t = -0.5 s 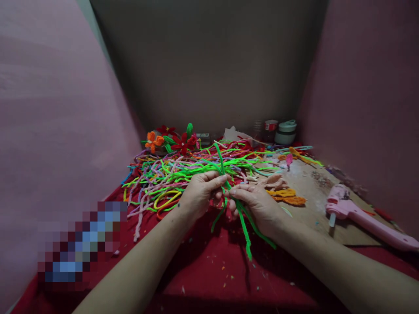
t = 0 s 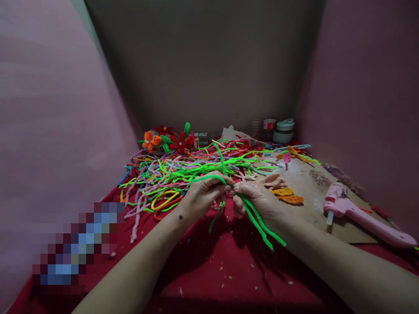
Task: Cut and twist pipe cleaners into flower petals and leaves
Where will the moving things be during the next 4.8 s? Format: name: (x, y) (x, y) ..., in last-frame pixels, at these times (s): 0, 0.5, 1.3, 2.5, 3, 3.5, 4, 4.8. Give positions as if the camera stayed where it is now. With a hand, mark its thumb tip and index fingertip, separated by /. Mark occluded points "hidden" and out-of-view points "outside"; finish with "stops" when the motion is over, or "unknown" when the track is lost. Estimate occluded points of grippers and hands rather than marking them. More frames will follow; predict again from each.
bunch of green pipe cleaners: (232, 189) (233, 192) (231, 190) (221, 194) (224, 199) (223, 201) (223, 200) (229, 198)
left hand: (230, 187)/(234, 186) (227, 196)/(225, 204) (226, 192)/(229, 187) (220, 191)/(215, 196) (223, 198)/(216, 203) (224, 202)/(218, 209) (222, 191)/(220, 195) (225, 184)/(226, 188)
right hand: (235, 191)/(233, 197) (234, 198)/(235, 207) (233, 192)/(238, 206) (222, 201)/(231, 212) (225, 206)/(225, 207) (227, 198)/(223, 199) (225, 199)/(234, 212) (224, 197)/(226, 208)

